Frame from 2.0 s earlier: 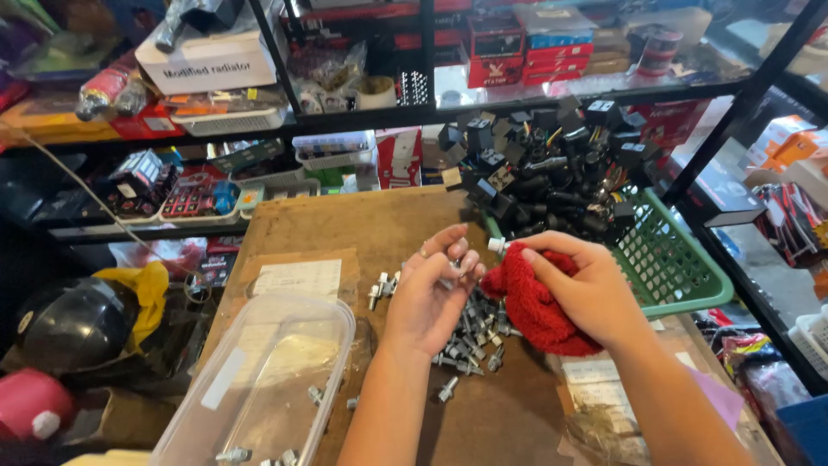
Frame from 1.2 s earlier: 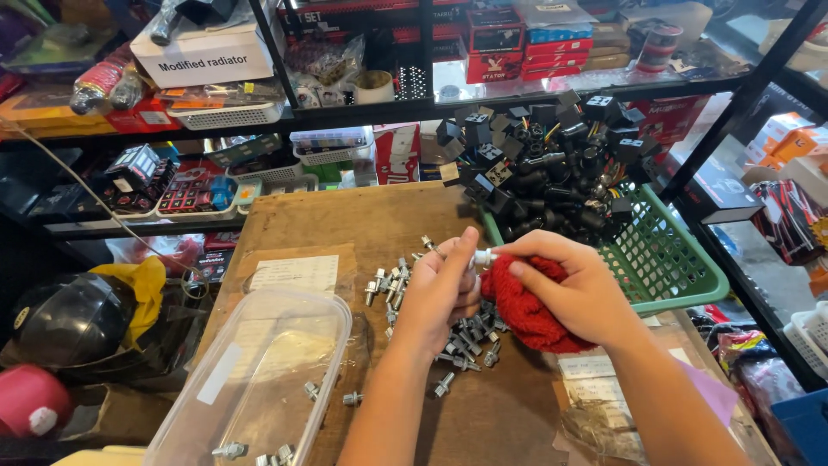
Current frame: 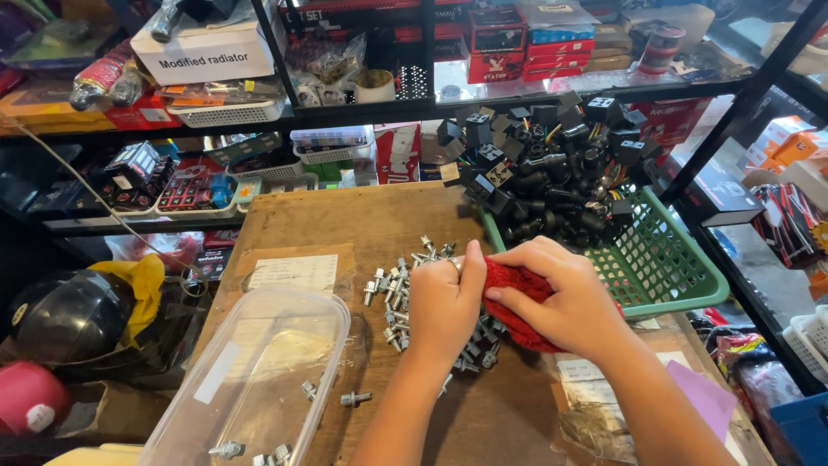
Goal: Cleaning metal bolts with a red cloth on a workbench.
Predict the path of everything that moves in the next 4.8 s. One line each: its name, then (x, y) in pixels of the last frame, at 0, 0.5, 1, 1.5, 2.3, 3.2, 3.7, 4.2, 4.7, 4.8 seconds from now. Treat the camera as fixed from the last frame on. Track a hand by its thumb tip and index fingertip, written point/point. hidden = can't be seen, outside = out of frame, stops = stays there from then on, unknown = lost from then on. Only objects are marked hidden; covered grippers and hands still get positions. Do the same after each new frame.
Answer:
red cloth: (520, 303) (527, 316) (523, 316) (536, 303) (540, 299) (537, 298) (538, 294) stops
silver metal bolt: hidden hidden hidden (498, 273) (503, 250) (496, 259) (506, 261) (516, 265) stops
left hand: (478, 246)/(471, 305) (485, 253)/(470, 311) (484, 253)/(478, 310) (490, 248)/(471, 301) (518, 262)/(515, 238) (502, 260)/(507, 304) (496, 254)/(494, 301) (506, 259)/(497, 307) stops
right hand: (493, 290)/(491, 261) (515, 265)/(510, 286) (502, 280)/(508, 291) (531, 248)/(512, 245) (522, 263)/(519, 252) (513, 268)/(504, 244) (549, 238)/(507, 236) (541, 243)/(524, 256) (531, 247)/(523, 264) (536, 242)/(526, 258)

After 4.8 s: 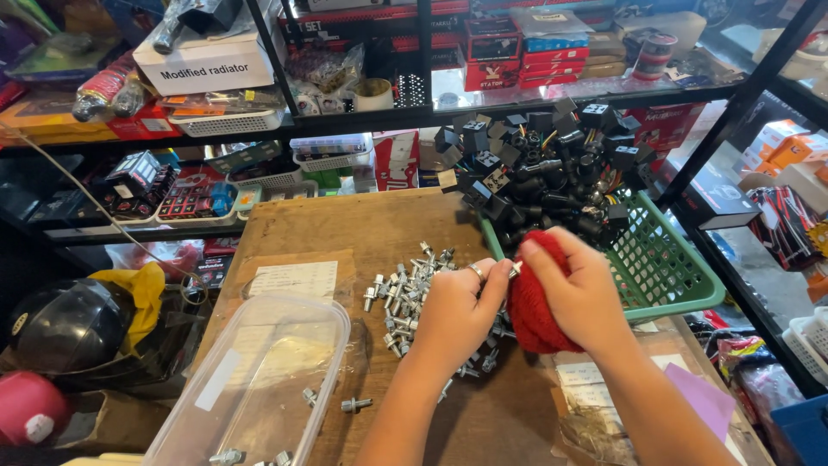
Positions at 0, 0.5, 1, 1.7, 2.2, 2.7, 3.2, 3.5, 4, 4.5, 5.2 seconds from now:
silver metal bolt: (514, 269) (508, 271) (503, 263) (509, 267) (504, 271) (509, 267) (510, 262) (508, 263) (513, 259) (501, 245) (510, 253)
left hand: (504, 262)/(491, 309) (505, 268)/(482, 306) (503, 265)/(481, 291) (510, 277)/(487, 293) (496, 267)/(481, 297) (511, 271)/(490, 288) (514, 270)/(498, 273) (510, 270)/(500, 272) (509, 267)/(503, 269) (498, 256)/(490, 260) (503, 261)/(497, 272)
right hand: (530, 245)/(521, 260) (515, 261)/(508, 268) (520, 254)/(516, 254) (523, 250)/(518, 260) (510, 266)/(508, 269) (515, 263)/(511, 268) (512, 258)/(512, 261) (514, 258)/(514, 262) (523, 249)/(514, 254) (514, 262)/(505, 245) (518, 256)/(517, 253)

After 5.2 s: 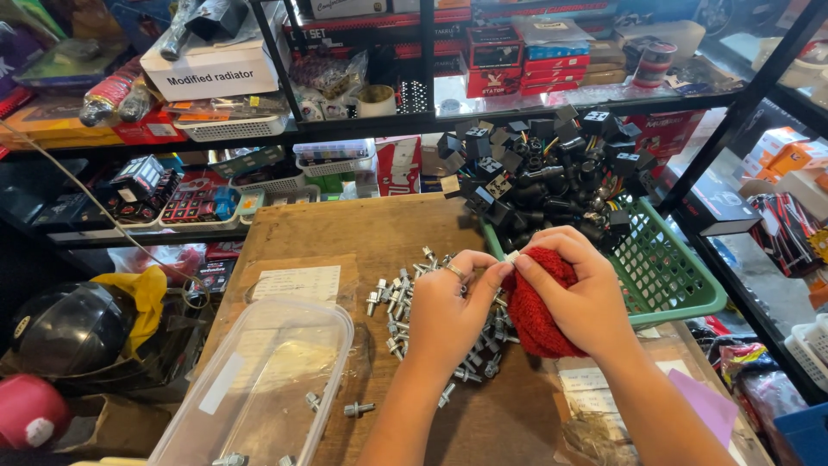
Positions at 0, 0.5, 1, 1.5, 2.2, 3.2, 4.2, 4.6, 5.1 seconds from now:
red cloth: (538, 304) (538, 305) (539, 304) (538, 305) (535, 302) (544, 310) (553, 294) (525, 313) (510, 312)
silver metal bolt: (511, 258) (511, 259) (509, 258) (507, 257) (504, 258) hidden hidden hidden (443, 271)
left hand: (505, 265)/(499, 277) (505, 266)/(499, 282) (507, 265)/(499, 285) (505, 267)/(493, 275) (503, 267)/(491, 277) (502, 269)/(487, 293) (439, 245)/(430, 290) (460, 256)/(434, 299) (442, 275)/(420, 319)
right hand: (520, 261)/(518, 258) (518, 258)/(523, 262) (520, 258)/(521, 261) (518, 258)/(513, 255) (517, 259)/(512, 254) (514, 265)/(517, 264) (552, 270)/(547, 249) (520, 276)/(509, 265) (499, 279)/(490, 270)

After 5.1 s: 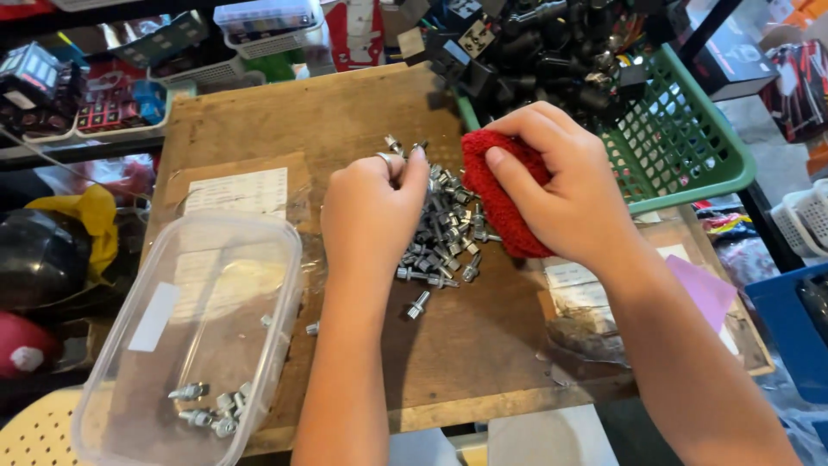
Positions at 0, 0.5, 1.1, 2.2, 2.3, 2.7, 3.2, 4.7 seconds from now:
red cloth: (507, 194) (510, 196) (511, 199) (521, 192) (532, 186) (523, 208) (526, 207) (550, 197)
silver metal bolt: (419, 148) (418, 157) (416, 168) (451, 133) (468, 135) hidden hidden hidden
left hand: (419, 154)/(393, 212) (397, 163)/(363, 172) (435, 175)/(405, 128) (457, 137)/(461, 108) (471, 139)/(472, 134) (482, 146)/(461, 187) (488, 146)/(470, 185) (511, 154)/(474, 179)
right hand: (494, 150)/(481, 140) (499, 151)/(488, 144) (502, 161)/(500, 141) (508, 144)/(510, 119) (520, 138)/(526, 111) (495, 177)/(493, 157) (506, 155)/(498, 154) unknown

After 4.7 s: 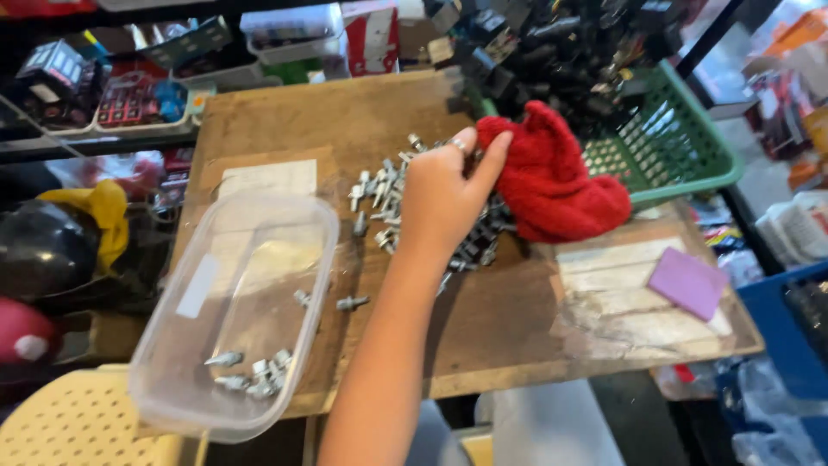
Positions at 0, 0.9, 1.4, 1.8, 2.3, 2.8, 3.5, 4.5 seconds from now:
red cloth: (550, 179) (533, 146) (542, 156) (535, 175) (532, 172) (531, 171) (534, 180) (533, 185)
silver metal bolt: hidden hidden hidden hidden hidden (478, 132) (493, 140) (488, 145)
left hand: (514, 141)/(480, 168) (490, 118)/(460, 148) (495, 123)/(464, 167) (475, 120)/(459, 172) (467, 132)/(481, 160) (462, 119)/(472, 161) (485, 133)/(469, 165) (483, 138)/(464, 171)

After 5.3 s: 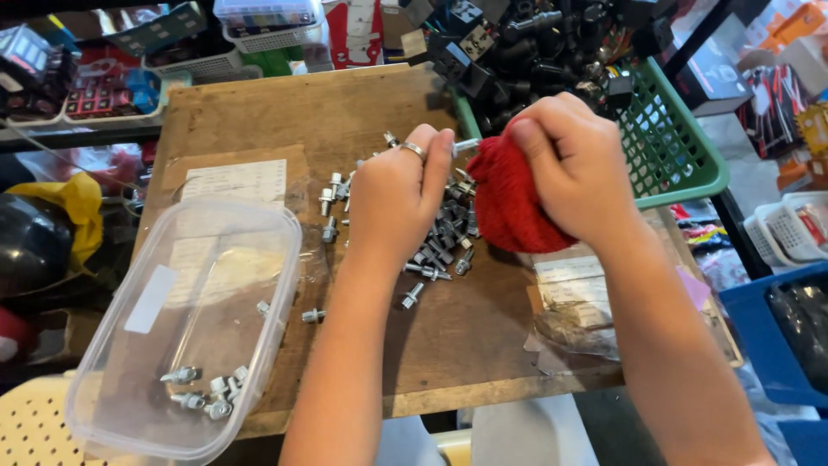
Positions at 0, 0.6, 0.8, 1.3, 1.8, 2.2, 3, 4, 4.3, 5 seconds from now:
red cloth: (514, 194) (516, 196) (515, 194) (520, 195) (525, 196) (522, 178) (521, 170) (511, 186) (507, 187) (515, 176)
silver metal bolt: (462, 146) (481, 146) (478, 148) (476, 154) (478, 136) (481, 138) (420, 147) (460, 144) (473, 148) (403, 114)
left hand: (449, 143)/(439, 170) (490, 161)/(474, 160) (487, 171)/(470, 149) (477, 166)/(475, 144) (480, 147)/(478, 127) (474, 141)/(484, 109) (432, 146)/(426, 139) (467, 156)/(451, 84) (478, 161)/(455, 101) (399, 106)/(335, 72)
right hand: (517, 125)/(510, 142) (499, 151)/(503, 130) (497, 149)/(502, 128) (499, 153)/(502, 134) (500, 152)/(495, 134) (527, 118)/(512, 93) (557, 86)/(551, 99) (489, 148)/(481, 110) (505, 131)/(496, 132) (513, 108)/(516, 95)

